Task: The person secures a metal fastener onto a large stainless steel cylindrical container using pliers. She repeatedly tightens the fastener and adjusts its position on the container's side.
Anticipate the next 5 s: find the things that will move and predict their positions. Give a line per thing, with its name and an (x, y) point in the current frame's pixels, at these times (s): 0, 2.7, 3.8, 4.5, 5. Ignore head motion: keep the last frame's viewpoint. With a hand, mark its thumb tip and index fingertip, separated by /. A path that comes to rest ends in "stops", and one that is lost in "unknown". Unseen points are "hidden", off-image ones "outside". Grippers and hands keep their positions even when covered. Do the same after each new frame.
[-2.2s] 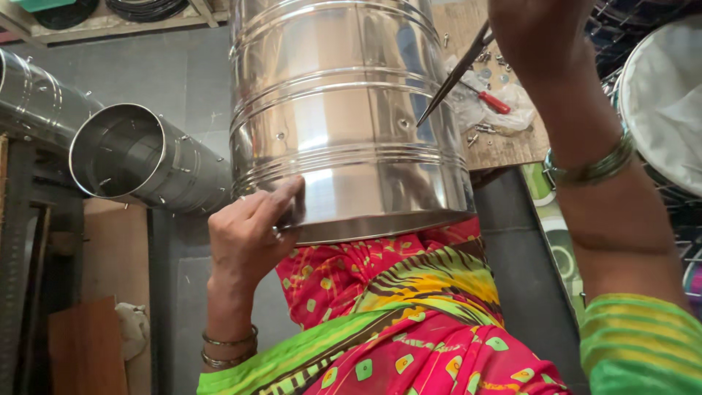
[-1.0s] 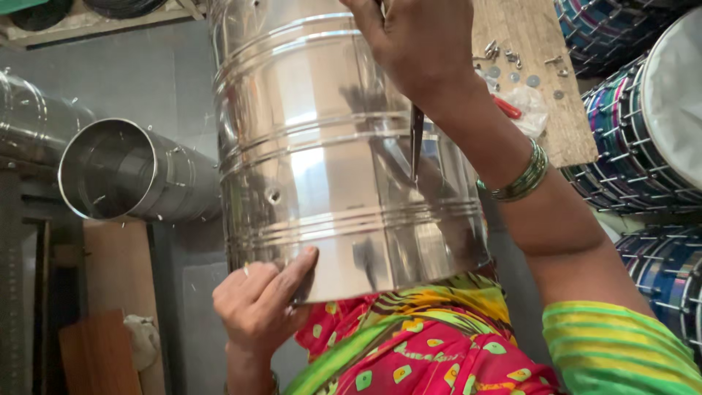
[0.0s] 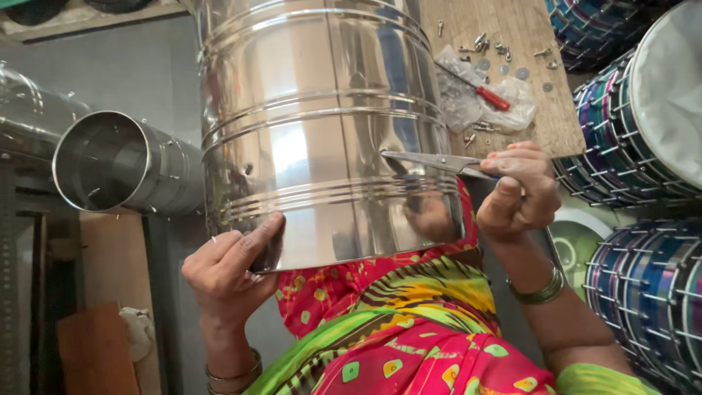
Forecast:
large stainless steel cylinder: (326, 126) (330, 118) (327, 96) (297, 105) (284, 114)
blue-handled scissors: (448, 163) (461, 90) hidden hidden hidden
left hand: (276, 231)/(278, 212) (304, 251)/(321, 215) (298, 240)/(312, 208) (300, 234)/(309, 206) (298, 251)/(308, 225)
right hand: (513, 181)/(511, 166) outside (404, 110)/(401, 94) (230, 82)/(242, 52) (238, 18)/(265, 24)

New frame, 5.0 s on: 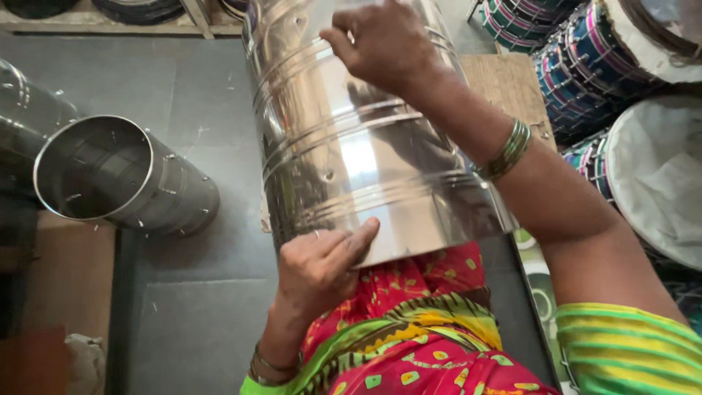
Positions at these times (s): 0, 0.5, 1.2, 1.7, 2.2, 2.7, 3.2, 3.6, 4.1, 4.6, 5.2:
large stainless steel cylinder: (367, 121) (371, 128) (369, 126) (401, 147) (403, 145) (402, 149) (394, 152) (389, 155) (391, 144) (394, 148) (402, 145)
blue-handled scissors: hidden (521, 48) hidden hidden (555, 169) (530, 161) (467, 165) (452, 148) (515, 187) (507, 185) (510, 177)
left hand: (355, 245)/(376, 219) (309, 244)/(325, 209) (281, 250)/(276, 214) (360, 261)/(382, 232) (367, 251)/(383, 229) (366, 261)/(385, 233) (368, 277)/(398, 242) (365, 287)/(399, 245) (365, 275)/(385, 242) (364, 272)/(383, 238) (367, 268)/(391, 240)
right hand: (323, 39)/(341, 47) (479, 103)/(491, 74) (484, 212)/(485, 188) (537, 259)/(538, 219) outside/(669, 143) (644, 150)/(621, 114) (387, 52)/(395, 63) (400, 31)/(413, 51) (622, 201)/(599, 194) (587, 180)/(579, 174) (575, 161)/(579, 147)

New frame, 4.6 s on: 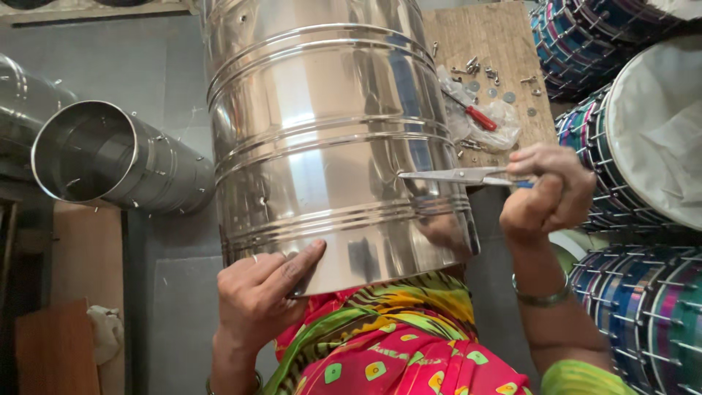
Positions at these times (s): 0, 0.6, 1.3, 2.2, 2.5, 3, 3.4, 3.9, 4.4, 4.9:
large stainless steel cylinder: (333, 140) (344, 136) (335, 151) (340, 139) (346, 140) (344, 150) (340, 142) (329, 141) (338, 135) (341, 144)
blue-handled scissors: (466, 176) (474, 165) hidden (461, 148) (469, 149) (411, 233) (485, 175) (487, 253) (486, 242) (553, 272)
left hand: (306, 275)/(319, 241) (310, 270)/(329, 242) (315, 299)/(316, 281) (306, 274)/(314, 247) (306, 271)/(315, 246) (298, 281)/(313, 255) (288, 257)/(297, 239) (255, 265)/(257, 233) (249, 258)/(235, 234) (265, 269)/(266, 239)
right hand: (552, 170)/(544, 162) (545, 146)/(549, 131) (331, 327)/(289, 321) (527, 101)/(531, 97) (545, 107)/(542, 109) (409, 350)/(423, 344) (578, 182)/(589, 184) (455, 258)/(470, 218) (468, 227)/(474, 204) (508, 271)/(514, 231)

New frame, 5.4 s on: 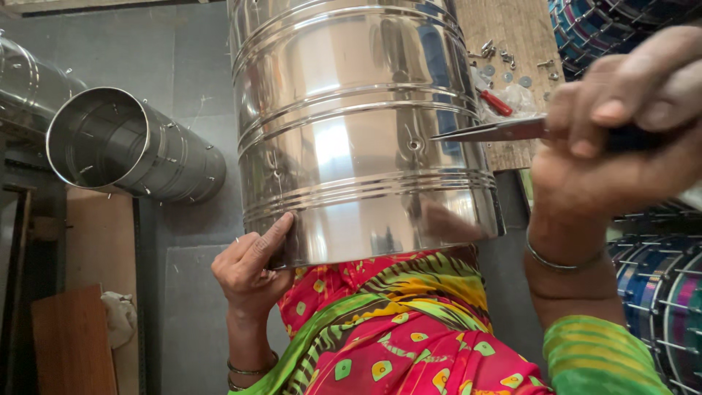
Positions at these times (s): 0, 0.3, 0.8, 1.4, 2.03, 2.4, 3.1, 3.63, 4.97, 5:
large stainless steel cylinder: (359, 121) (358, 121) (355, 121) (354, 115) (350, 118) (352, 117) (349, 116) (353, 112) (341, 110) (341, 110)
blue-handled scissors: (521, 129) (492, 128) (440, 191) (523, 172) (469, 126) (456, 84) (420, 163) (483, 99) (404, 98) (402, 97)
left hand: (283, 247)/(287, 213) (285, 249)/(288, 214) (287, 258)/(292, 215) (288, 258)/(294, 216) (288, 254)/(293, 217) (288, 251)/(291, 213) (320, 238)/(338, 194) (323, 237)/(332, 209) (319, 230)/(328, 204) (319, 229)/(328, 204)
right hand: outside/(646, 126) (677, 110)/(596, 111) (469, 328)/(461, 292) (652, 274)/(600, 247) (652, 108)/(567, 119) outside/(483, 11) (427, 278)/(407, 239) (570, 21)/(549, 28) unknown

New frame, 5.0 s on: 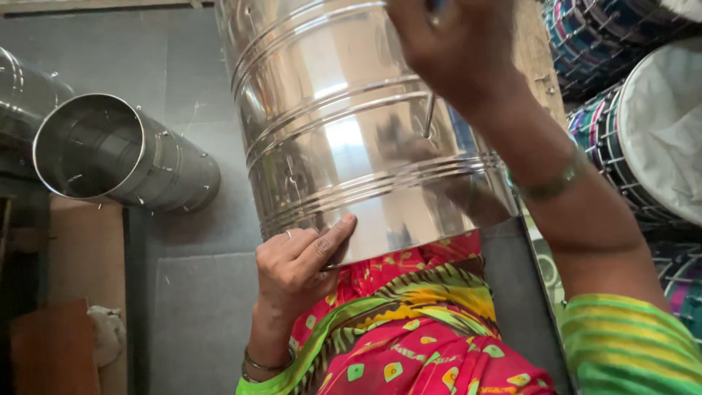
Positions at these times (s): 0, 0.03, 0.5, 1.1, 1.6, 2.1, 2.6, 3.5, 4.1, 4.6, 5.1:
large stainless steel cylinder: (364, 121) (365, 120) (368, 120) (363, 116) (372, 109) (362, 108) (355, 114) (358, 101) (358, 104) (359, 106) (364, 115)
blue-handled scissors: (434, 112) (432, 112) (419, 103) (493, 114) (501, 125) hidden hidden (557, 100) (537, 100) (523, 128) (483, 146)
left hand: (338, 239)/(351, 215) (338, 238)/(350, 215) (333, 262)/(352, 224) (326, 246)/(341, 219) (326, 231)/(342, 207) (325, 246)/(345, 210) (327, 235)/(345, 207) (248, 209)/(240, 181) (247, 207)/(234, 183) (255, 212)/(239, 181) (316, 216)/(333, 181)

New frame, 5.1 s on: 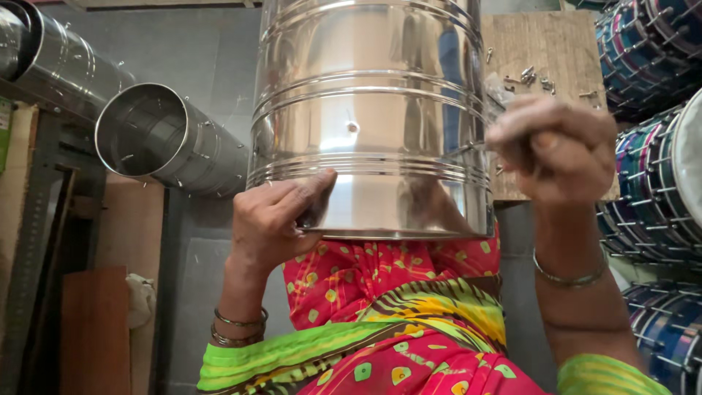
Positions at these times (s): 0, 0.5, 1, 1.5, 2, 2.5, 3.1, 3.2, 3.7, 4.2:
large stainless steel cylinder: (369, 108) (363, 114) (374, 102) (385, 97) (386, 95) (366, 94) (348, 96) (348, 102) (400, 124) (399, 130)
blue-handled scissors: (483, 144) (506, 139) (522, 135) (520, 150) (519, 147) (487, 121) (334, 28) (346, 16) (447, 38) (491, 169)
left hand: (316, 203)/(332, 169) (313, 209)/(329, 170) (295, 207)/(304, 169) (310, 198)/(317, 158) (296, 197)/(299, 160) (296, 200)/(292, 159) (294, 206)/(288, 166) (290, 207)/(286, 167) (282, 204)/(276, 172) (268, 204)/(263, 180)
right hand: (540, 143)/(503, 134) (462, 205)/(435, 195) (606, 109)/(601, 108) (590, 157)/(581, 157) (581, 162)/(561, 161) (450, 139)/(496, 129) (304, 1)/(324, 15) outside/(323, 5) (406, 21)/(422, 36) (577, 163)/(574, 161)

